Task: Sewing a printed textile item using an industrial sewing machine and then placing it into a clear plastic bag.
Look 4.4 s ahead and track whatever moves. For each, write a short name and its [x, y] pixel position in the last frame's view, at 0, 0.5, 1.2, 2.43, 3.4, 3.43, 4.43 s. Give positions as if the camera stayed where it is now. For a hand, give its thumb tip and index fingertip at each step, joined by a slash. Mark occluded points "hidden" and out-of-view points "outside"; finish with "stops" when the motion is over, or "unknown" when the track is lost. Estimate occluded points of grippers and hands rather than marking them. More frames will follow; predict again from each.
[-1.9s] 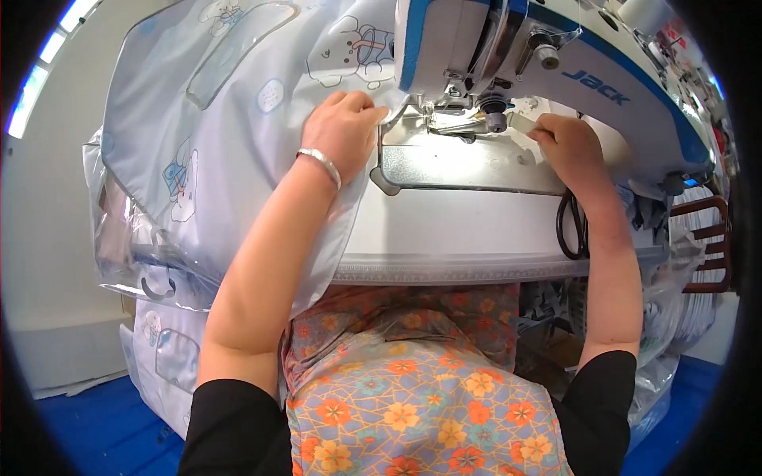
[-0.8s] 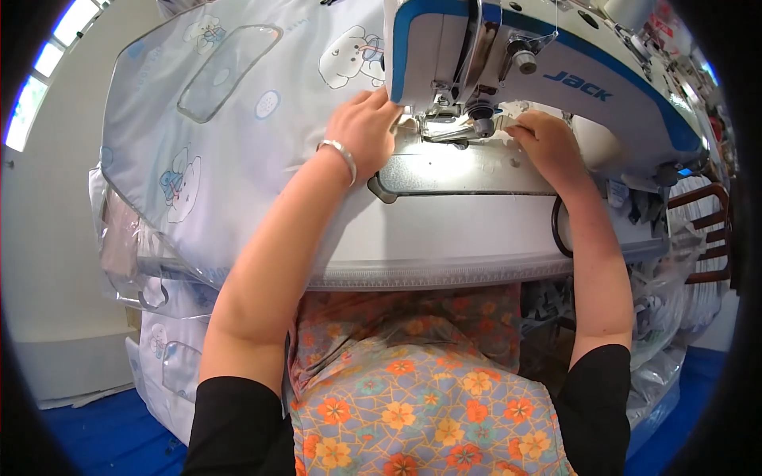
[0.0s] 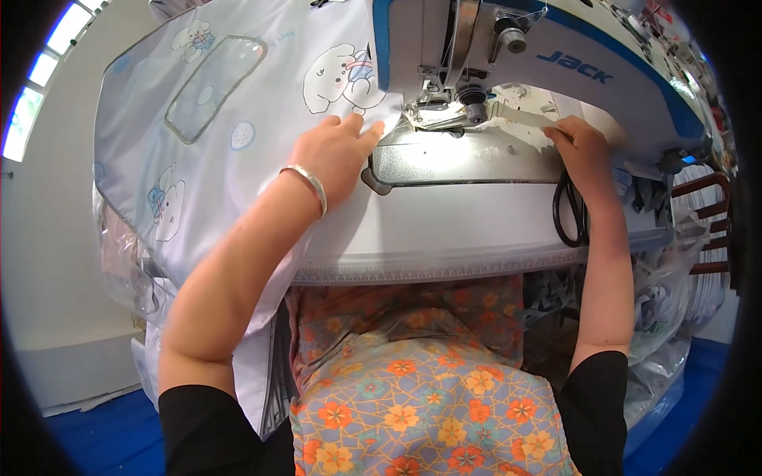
pale blue cartoon-printed fabric cover: [226, 155] [245, 159] [257, 166] [286, 183] [279, 187] stops
grey binding tape: [522, 117] [528, 120] [519, 113] [514, 107] [520, 108] [521, 109] [507, 108]
left hand: [347, 156]/[377, 126] [381, 157]/[396, 126] [389, 138]/[410, 120] [416, 155]/[409, 135] [423, 171]/[419, 147] [423, 171]/[419, 146] [416, 168]/[415, 147]
right hand: [550, 129]/[556, 131] [567, 139]/[569, 136] [309, 310]/[297, 298] [533, 110]/[534, 109] [542, 115]/[543, 111] [543, 115]/[544, 111] [525, 116]/[526, 109]

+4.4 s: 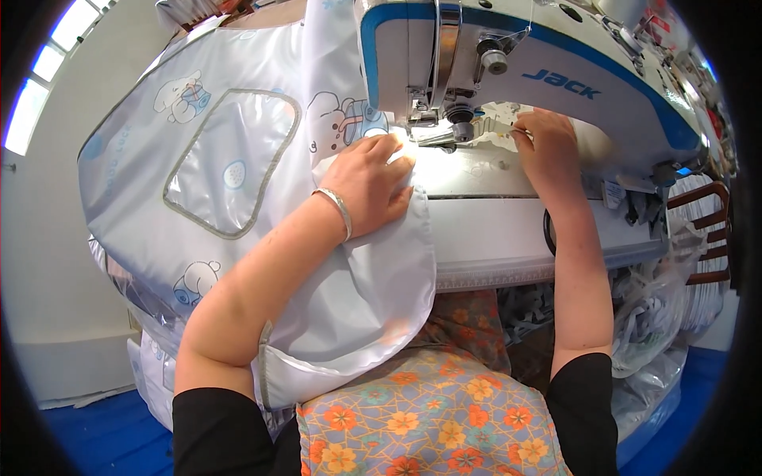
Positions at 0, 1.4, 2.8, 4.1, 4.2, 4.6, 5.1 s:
pale blue cartoon-printed fabric cover: [268, 205] [264, 199] [259, 167] [230, 184] [229, 179] [236, 170] [251, 170]
left hand: [405, 188]/[404, 166] [401, 198]/[406, 173] [408, 190]/[407, 171] [332, 115]/[338, 106] [332, 108]/[336, 101] [351, 70]/[362, 64] [357, 36]/[368, 35]
right hand: [519, 133]/[520, 126] [531, 126]/[530, 123] [519, 124]/[521, 115] [368, 285]/[357, 284] [367, 283]/[355, 282] [366, 269]/[348, 269] [511, 215]/[512, 196]

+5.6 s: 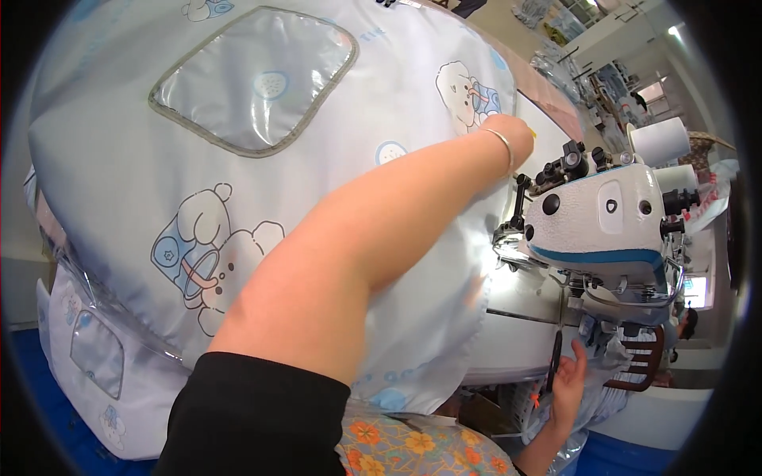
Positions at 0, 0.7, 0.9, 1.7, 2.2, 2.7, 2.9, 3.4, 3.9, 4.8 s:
pale blue cartoon-printed fabric cover: [304, 178] [324, 222] [336, 228] [338, 181] [329, 178] [317, 174] [321, 174] [412, 254] [309, 248] [263, 253]
large black-handled scissors: [557, 345] [549, 369] [537, 379] [519, 280] [509, 265] [511, 269] [508, 295] [539, 364] [504, 361] [488, 326]
left hand: [504, 154]/[504, 153] [497, 143]/[503, 140] [486, 171]/[493, 161] [493, 174]/[502, 167] [493, 173]/[502, 158] [486, 164]/[480, 162] [481, 158]/[489, 154] [456, 302]/[491, 290] [390, 333]/[397, 316] [428, 266]/[412, 255]
right hand: [553, 372]/[579, 340] [539, 401]/[561, 362] [537, 414]/[554, 366] [585, 299]/[508, 277] [558, 282]/[501, 260] [535, 304]/[512, 259] [543, 328]/[507, 289] [574, 410]/[535, 367] [548, 395]/[494, 371] [506, 378]/[519, 339]

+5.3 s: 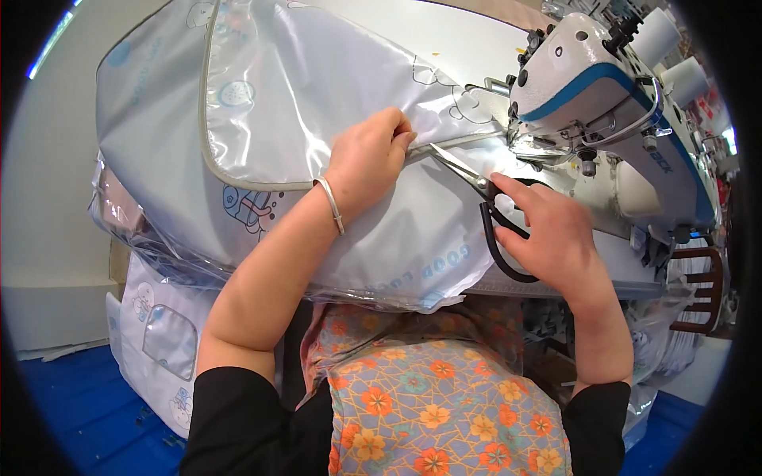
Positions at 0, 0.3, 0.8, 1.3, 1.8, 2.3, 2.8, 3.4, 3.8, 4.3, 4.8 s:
pale blue cartoon-printed fabric cover: [292, 149] [289, 152] [283, 159] [278, 161] [284, 160] [283, 162] [277, 164] [282, 163] [283, 161] [281, 161] [271, 165]
large black-handled scissors: [486, 188] [475, 183] [461, 187] [479, 198] [482, 203] [475, 204] [473, 205] [475, 200] [471, 185] [454, 179] [565, 245]
left hand: [406, 137]/[399, 137] [405, 136]/[398, 138] [399, 132]/[393, 136] [389, 154]/[388, 153] [384, 138]/[377, 136] [397, 142]/[391, 143] [375, 127]/[371, 133] [400, 146]/[395, 146] [408, 140]/[402, 140] [393, 122]/[389, 125] [361, 114]/[365, 122]
right hand: [507, 230]/[499, 177] [500, 224]/[489, 174] [494, 220]/[482, 171] [508, 232]/[499, 185] [508, 238]/[500, 190] [505, 240]/[496, 193] [506, 240]/[495, 193] [506, 230]/[498, 183] [498, 226]/[494, 174] [495, 220]/[479, 171] [572, 280]/[572, 235]

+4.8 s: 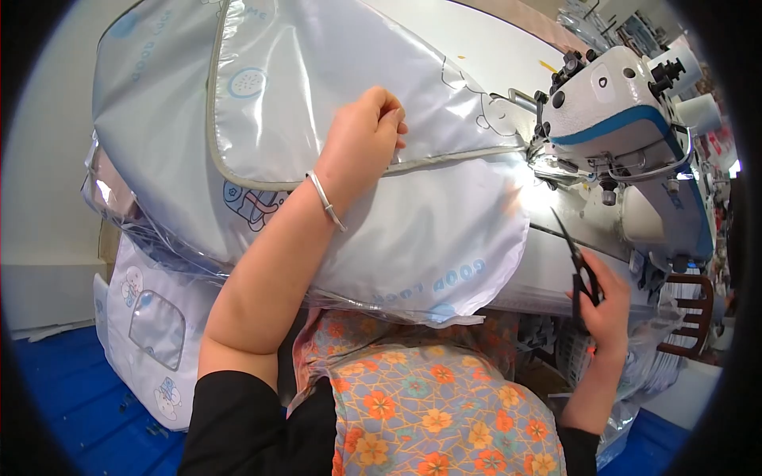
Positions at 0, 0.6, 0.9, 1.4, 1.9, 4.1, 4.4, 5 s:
pale blue cartoon-printed fabric cover: [295, 152] [306, 154] [300, 152] [302, 157] [317, 152] [443, 129] [443, 116] [454, 127]
large black-handled scissors: [579, 262] [609, 254] [609, 254] [609, 254] [614, 259] [635, 254] [635, 250] [629, 244]
left hand: [397, 111]/[400, 120] [401, 205]/[407, 184] [396, 202]/[392, 191] [398, 169]/[399, 166] [422, 148]/[413, 151] [556, 100]/[560, 62] [535, 175]/[537, 145] [534, 216]/[544, 171]
right hand: [578, 295]/[582, 253] [480, 191]/[471, 178] [436, 164]/[432, 156] [553, 221]/[551, 217] [611, 289]/[621, 266] [617, 271]/[629, 251] [625, 272]/[633, 257] [707, 238]/[701, 230]

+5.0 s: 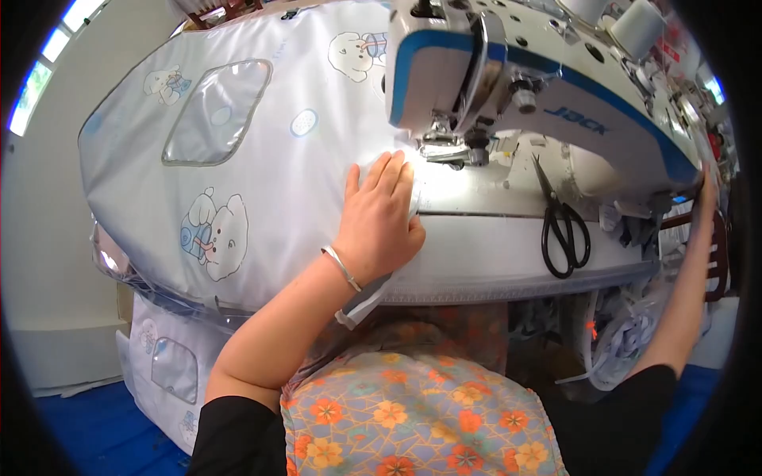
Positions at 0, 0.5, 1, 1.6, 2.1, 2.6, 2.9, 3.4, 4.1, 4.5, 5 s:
pale blue cartoon-printed fabric cover: [274, 167] [255, 181] [246, 186] [248, 183] [224, 212] [221, 215] [226, 211] [223, 221] [224, 213] [218, 223] [209, 233]
large black-handled scissors: [555, 212] [544, 222] [533, 228] stops
left hand: [403, 217]/[401, 165] [370, 224]/[375, 175] [372, 204]/[388, 186] [353, 230]/[371, 205] [334, 266]/[348, 233] [358, 233]/[356, 209] [359, 224]/[362, 195] [354, 219]/[357, 196] [359, 216]/[360, 203] [349, 226]/[351, 202] [332, 276]/[332, 265]
right hand: [698, 163]/[690, 156] [569, 254]/[572, 231] [671, 208]/[678, 188] [724, 186]/[722, 179] [406, 186]/[389, 173] [396, 205]/[388, 197] [412, 209]/[404, 218] [437, 230]/[443, 240] [383, 187]/[363, 184] [402, 218]/[406, 203] [420, 205]/[417, 199]

